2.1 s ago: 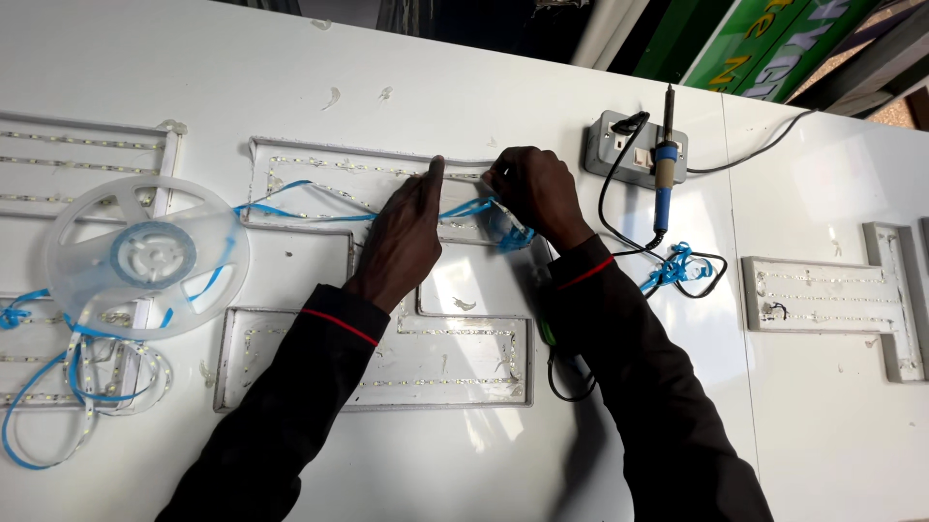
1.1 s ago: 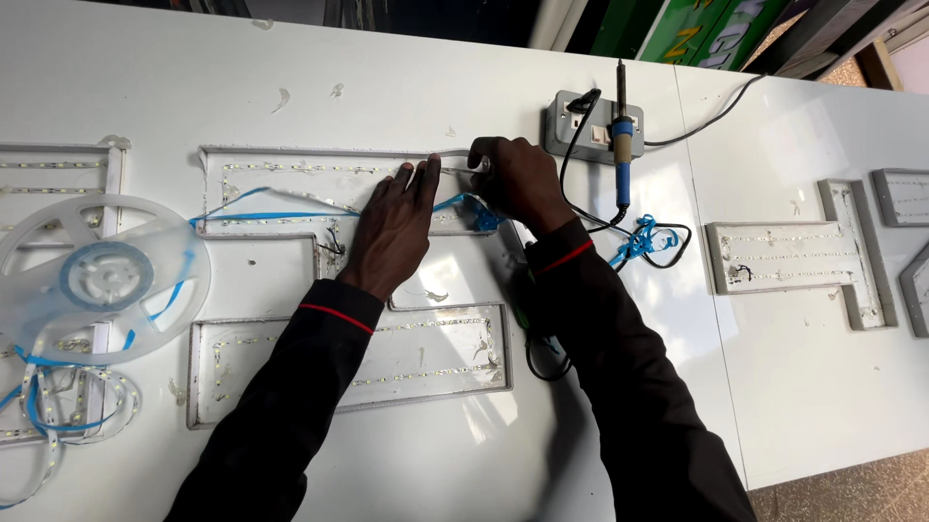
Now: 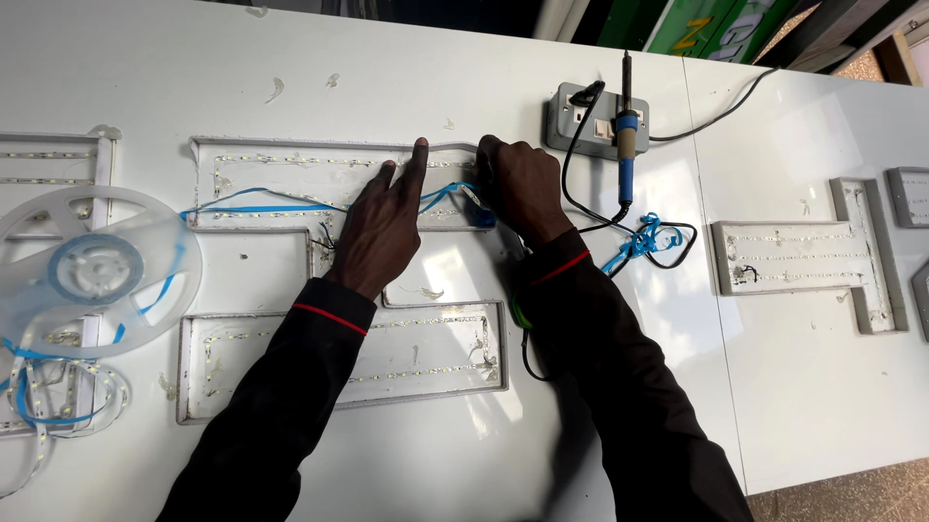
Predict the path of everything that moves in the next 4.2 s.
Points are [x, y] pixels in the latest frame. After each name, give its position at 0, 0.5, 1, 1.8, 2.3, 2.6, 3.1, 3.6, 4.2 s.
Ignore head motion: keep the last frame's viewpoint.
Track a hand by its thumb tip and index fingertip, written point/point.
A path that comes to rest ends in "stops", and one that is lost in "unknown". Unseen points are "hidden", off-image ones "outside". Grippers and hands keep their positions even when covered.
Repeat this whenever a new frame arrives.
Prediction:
white LED strip: [447, 167] [452, 173] [441, 178] [437, 183] [443, 186] [455, 177] [481, 198] [454, 181] [445, 163]
blue backing tape of the LED strip: [447, 193] [441, 205] [423, 211] [423, 216] [426, 215] [432, 211] [457, 226] [429, 218] [451, 192]
left hand: [402, 214]/[417, 142] [403, 173]/[422, 171] [392, 128]/[434, 112] [395, 145]/[389, 160] [406, 98]/[444, 75] [436, 137]/[444, 140] [482, 170]/[475, 167] [419, 127]/[432, 98] [403, 210]/[414, 158]
right hand: [489, 174]/[486, 169] [492, 194]/[483, 182] [479, 201]/[480, 196] [477, 213]/[473, 211] [475, 210]/[476, 209] [481, 191]/[483, 185] [490, 210]/[491, 192] [490, 200]/[491, 188] [495, 162]/[492, 148]

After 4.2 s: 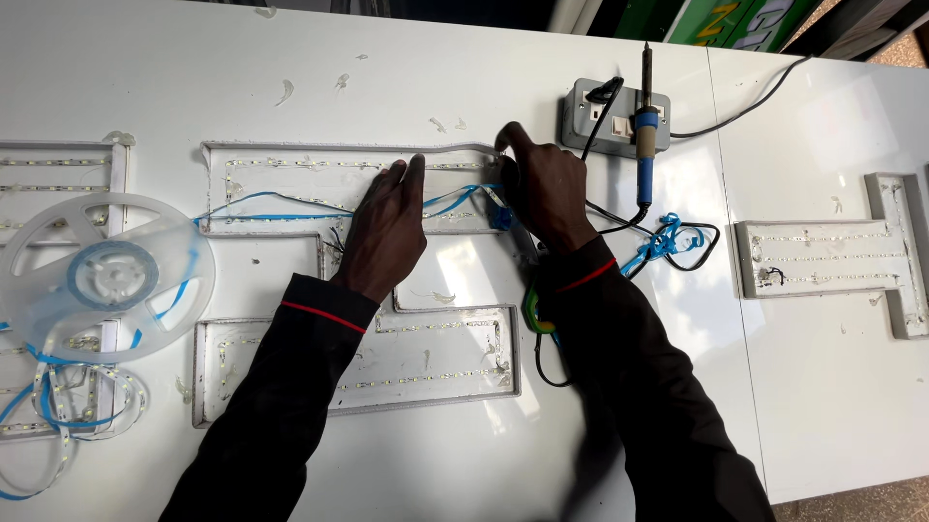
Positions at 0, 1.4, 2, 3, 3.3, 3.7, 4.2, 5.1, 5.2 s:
white LED strip: [456, 168] [483, 171] [502, 180] [492, 183] [489, 185] [496, 186] [475, 271] [471, 193] [477, 201]
blue backing tape of the LED strip: [462, 197] [456, 199] [495, 209] [481, 213] [478, 216] [474, 220] [464, 343] [458, 318] [458, 318]
left hand: [413, 215]/[424, 163] [433, 190]/[472, 168] [493, 179]/[512, 142] [485, 157]/[501, 162] [492, 173]/[494, 164] [491, 165]/[492, 153] [507, 229]/[478, 216] [461, 229]/[489, 217] [462, 231]/[487, 224]
right hand: [507, 166]/[504, 152] [508, 204]/[495, 176] [516, 198]/[502, 171] [492, 216]/[491, 211] [494, 217]/[490, 206] [495, 219]/[495, 217] [457, 436]/[439, 435] [495, 197]/[485, 201] [493, 198]/[482, 203]

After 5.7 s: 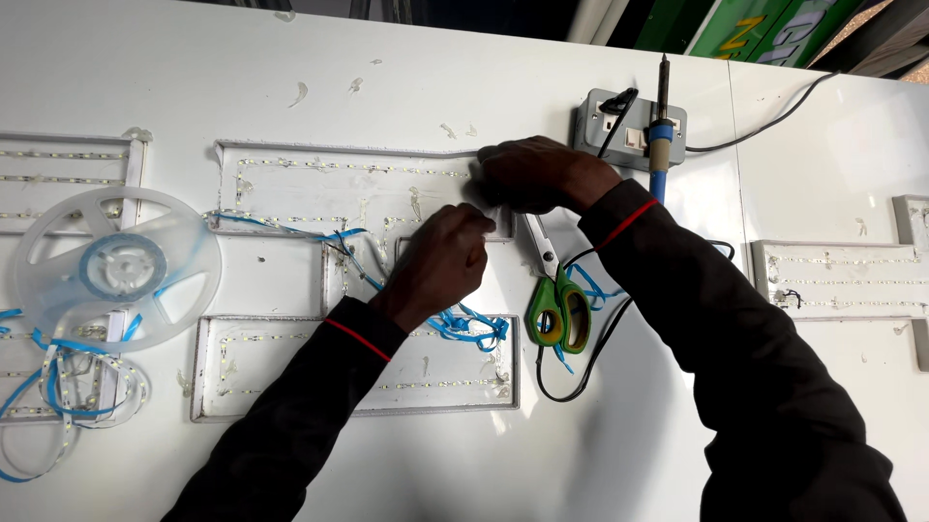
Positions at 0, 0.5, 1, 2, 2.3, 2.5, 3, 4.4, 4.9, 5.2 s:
white LED strip: [476, 204] [481, 203] [456, 198] [369, 196] [361, 195] [364, 197] [363, 195] [351, 196] stops
blue backing tape of the LED strip: [462, 325] [458, 318] [433, 300] [359, 224] [362, 224] [365, 224] [363, 223] [348, 223] [354, 224] [358, 224]
left hand: [482, 243]/[490, 236] [477, 206]/[480, 210] [441, 195]/[428, 196] [320, 190]/[314, 200] [322, 191]/[314, 201] [324, 190]/[315, 200] [326, 193]/[318, 204] [312, 187]/[301, 205] [316, 190]/[297, 209] [311, 189]/[299, 197]
right hand: [509, 200]/[501, 206] [506, 204]/[503, 207] [500, 199]/[497, 196] [473, 198]/[468, 200] [432, 198]/[416, 208] [422, 192]/[414, 199] [431, 193]/[429, 194] [417, 193]/[423, 178] [471, 128]/[446, 112] [421, 199]/[399, 192]

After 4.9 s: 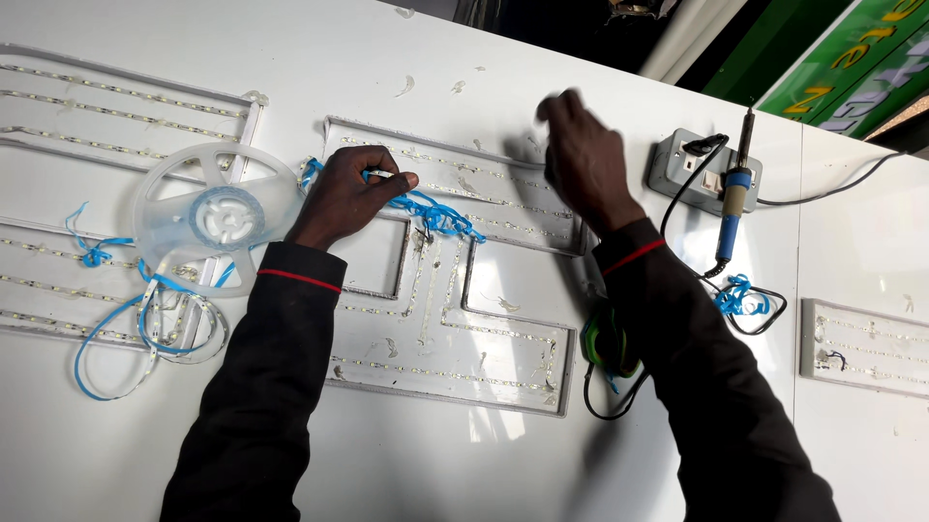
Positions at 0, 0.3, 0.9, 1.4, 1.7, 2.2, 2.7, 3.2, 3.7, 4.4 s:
white LED strip: [443, 193] [441, 190] [437, 190] [443, 187] [439, 190] [406, 179] [443, 190] [424, 186] [386, 176] [412, 184]
blue backing tape of the LED strip: [438, 216] [437, 217] [439, 219] [440, 218] [437, 219] [356, 179] [332, 154] [407, 194] [368, 184] [245, 163]
left hand: [413, 178]/[390, 193] [404, 176]/[390, 183] [405, 175]/[390, 181] [407, 176]/[394, 178] [405, 176]/[391, 176] [284, 115]/[268, 119] [427, 163]/[437, 167] [376, 165]/[388, 170] [317, 156]/[327, 161] [404, 195]/[384, 175]
right hand: [562, 145]/[543, 127] [503, 204]/[484, 193] [514, 145]/[506, 130] [513, 214]/[493, 214] [495, 212]/[471, 207] [465, 210]/[446, 188] [470, 218]/[448, 195] [474, 220]/[445, 199] [459, 211]/[422, 193] [450, 197]/[419, 156]

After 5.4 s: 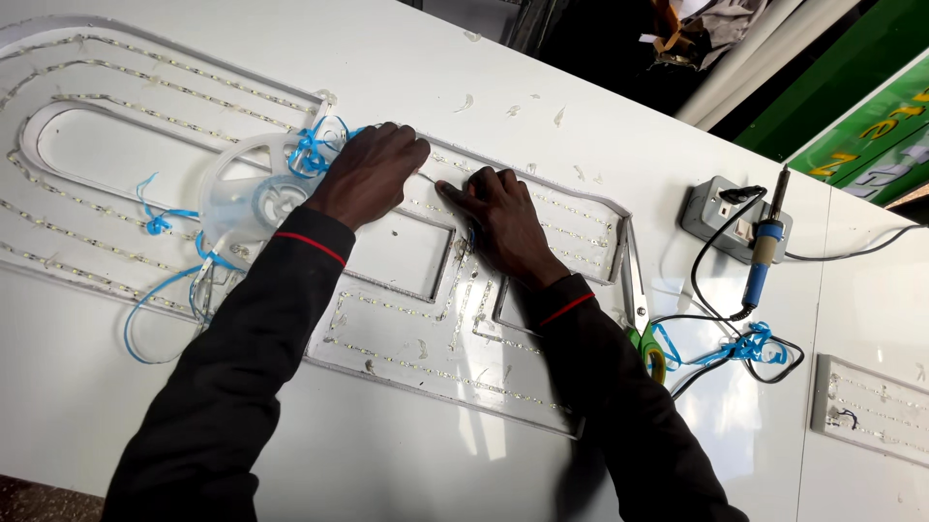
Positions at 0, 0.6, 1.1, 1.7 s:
white LED strip: [428, 178] [403, 171] [406, 177] [412, 179]
left hand: [409, 172]/[411, 171] [368, 152]/[387, 158] [391, 174]/[392, 172] [397, 177]/[392, 172]
right hand: [469, 216]/[442, 196] [459, 212]/[427, 177] [462, 212]/[425, 176] [463, 214]/[428, 189]

